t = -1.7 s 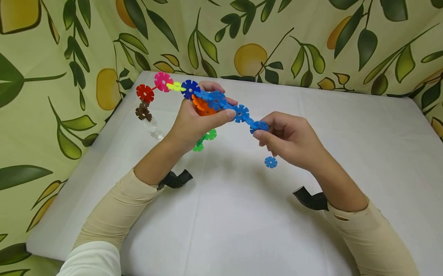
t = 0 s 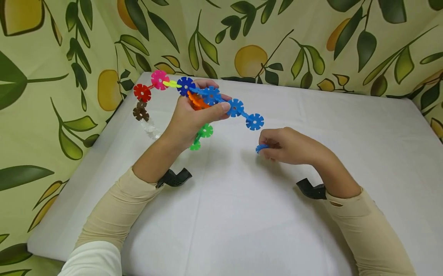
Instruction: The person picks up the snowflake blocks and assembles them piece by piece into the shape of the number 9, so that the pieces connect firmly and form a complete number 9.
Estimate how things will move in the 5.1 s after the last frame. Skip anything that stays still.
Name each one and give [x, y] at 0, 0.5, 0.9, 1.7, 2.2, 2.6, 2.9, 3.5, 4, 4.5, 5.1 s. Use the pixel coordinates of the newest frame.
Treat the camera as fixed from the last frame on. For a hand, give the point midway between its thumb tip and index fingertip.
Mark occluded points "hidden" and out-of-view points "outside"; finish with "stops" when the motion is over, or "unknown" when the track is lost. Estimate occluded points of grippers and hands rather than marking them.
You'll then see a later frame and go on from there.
multicolored snowflake block assembly: [186, 87] [180, 84] [179, 85] [176, 89] [176, 91] [176, 92] [175, 94] stops
light blue snowflake block: [262, 148] [268, 126] [268, 126] [271, 122] [272, 120] [272, 121] [271, 119] [267, 122] [264, 135] [280, 115] [279, 115]
right hand: [265, 154] [269, 125] [271, 122] [277, 118] [279, 116] [280, 117] [277, 115] [273, 118] [265, 123] [280, 106] [274, 114]

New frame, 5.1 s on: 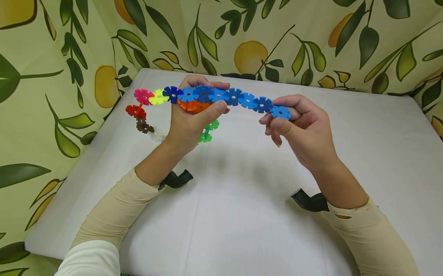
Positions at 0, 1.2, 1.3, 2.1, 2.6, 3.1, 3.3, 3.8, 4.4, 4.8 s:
multicolored snowflake block assembly: [173, 95] [172, 98] [173, 99] [172, 99] [173, 101] [172, 102] [173, 104] [190, 102] [205, 108] [208, 114]
light blue snowflake block: [280, 113] [283, 113] [283, 114] [279, 115] [280, 115] [276, 117] [277, 115] [288, 108] [296, 110] [298, 110]
left hand: [218, 95] [221, 98] [221, 99] [222, 101] [222, 105] [224, 105] [225, 106] [234, 98] [242, 109] [238, 119]

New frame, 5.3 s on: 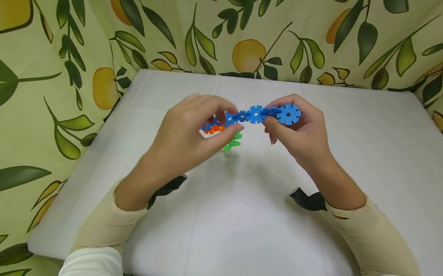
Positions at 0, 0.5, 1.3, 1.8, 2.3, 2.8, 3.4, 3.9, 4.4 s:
multicolored snowflake block assembly: [216, 125] [222, 137] [226, 144] [223, 137] [212, 157] [213, 135] [227, 142] [247, 134] [256, 129]
light blue snowflake block: [289, 115] [276, 114] [266, 126] [264, 125] [275, 117] [285, 112] [272, 193] [280, 184] [281, 180]
left hand: [242, 133] [258, 127] [258, 136] [256, 132] [216, 143] [200, 137] [223, 116] [209, 125] [215, 139]
right hand: [269, 116] [270, 112] [272, 119] [269, 115] [276, 113] [280, 111] [253, 169] [261, 146] [278, 166]

